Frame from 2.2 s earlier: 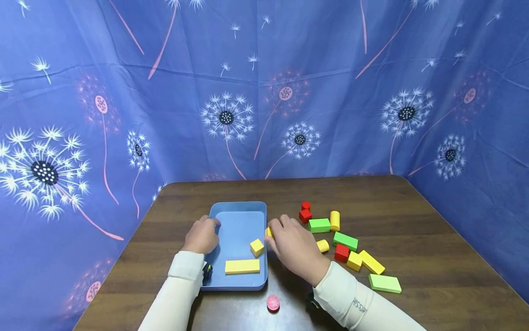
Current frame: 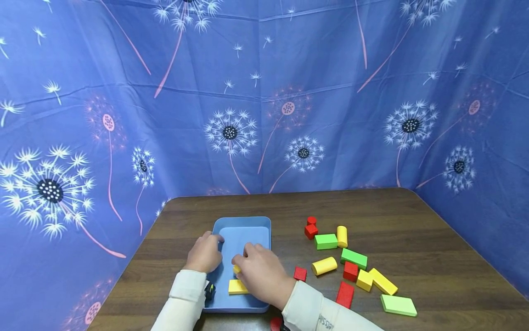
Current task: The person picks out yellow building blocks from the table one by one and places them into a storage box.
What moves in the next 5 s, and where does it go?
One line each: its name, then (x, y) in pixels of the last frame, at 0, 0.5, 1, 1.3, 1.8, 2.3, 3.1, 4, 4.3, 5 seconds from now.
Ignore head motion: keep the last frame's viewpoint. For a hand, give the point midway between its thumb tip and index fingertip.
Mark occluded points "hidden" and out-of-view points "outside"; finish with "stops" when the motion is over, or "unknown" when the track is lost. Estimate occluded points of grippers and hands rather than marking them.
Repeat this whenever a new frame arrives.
right hand: (238, 273) (239, 275) (237, 272) (238, 273) (238, 274) (238, 279) (238, 279) (263, 255) (279, 248) (303, 236)

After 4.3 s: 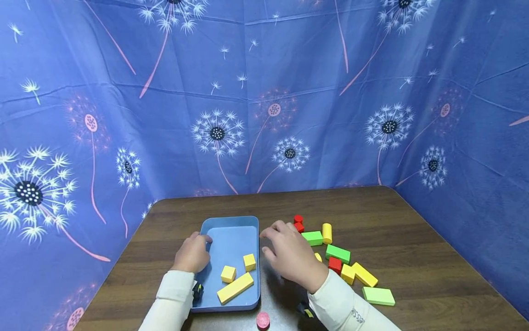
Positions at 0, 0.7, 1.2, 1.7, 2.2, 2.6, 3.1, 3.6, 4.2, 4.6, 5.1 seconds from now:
right hand: (267, 245) (290, 233) (303, 231) (309, 232) (313, 233) (317, 233) (322, 232) (323, 233) (324, 233) stops

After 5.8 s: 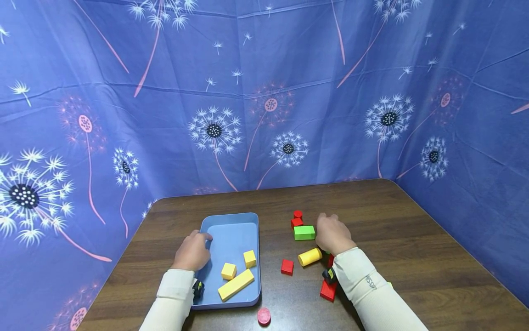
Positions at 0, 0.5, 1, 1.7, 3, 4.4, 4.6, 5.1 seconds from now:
yellow cylinder block: hidden hidden hidden hidden hidden (318, 231) (319, 229) (314, 215)
right hand: (328, 229) (328, 238) (329, 236) (330, 231) (327, 237) (329, 240) (328, 237) (320, 222)

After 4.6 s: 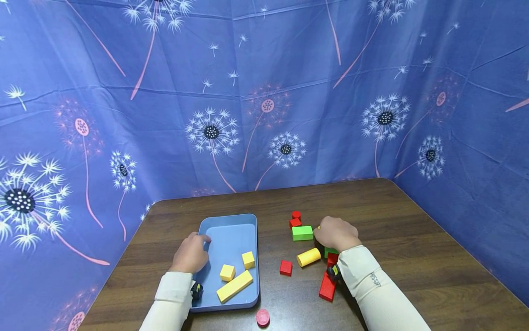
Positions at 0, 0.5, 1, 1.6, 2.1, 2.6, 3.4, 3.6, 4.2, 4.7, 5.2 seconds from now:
yellow cylinder block: (317, 229) (312, 215) (300, 218) (287, 221) (280, 225) (271, 232) (267, 236) (266, 237) (266, 242) (264, 246) (261, 247)
right hand: (326, 237) (317, 222) (305, 220) (293, 222) (281, 226) (276, 238) (276, 243) (274, 244) (271, 248) (269, 252) (265, 254)

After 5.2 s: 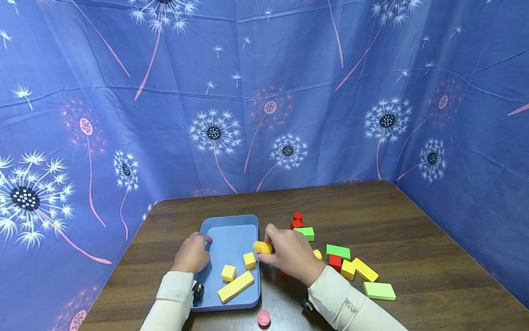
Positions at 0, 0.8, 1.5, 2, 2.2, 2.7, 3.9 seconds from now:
yellow cylinder block: (263, 247) (254, 260) stops
right hand: (266, 255) (256, 269) (251, 270) (251, 267) (250, 267) (250, 268) (286, 266)

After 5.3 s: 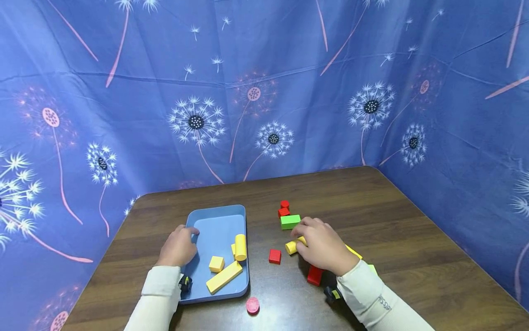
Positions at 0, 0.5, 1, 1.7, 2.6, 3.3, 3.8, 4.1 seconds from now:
right hand: (302, 242) (324, 239) (332, 243) (308, 245) (306, 249) (306, 250) (303, 247) (302, 247)

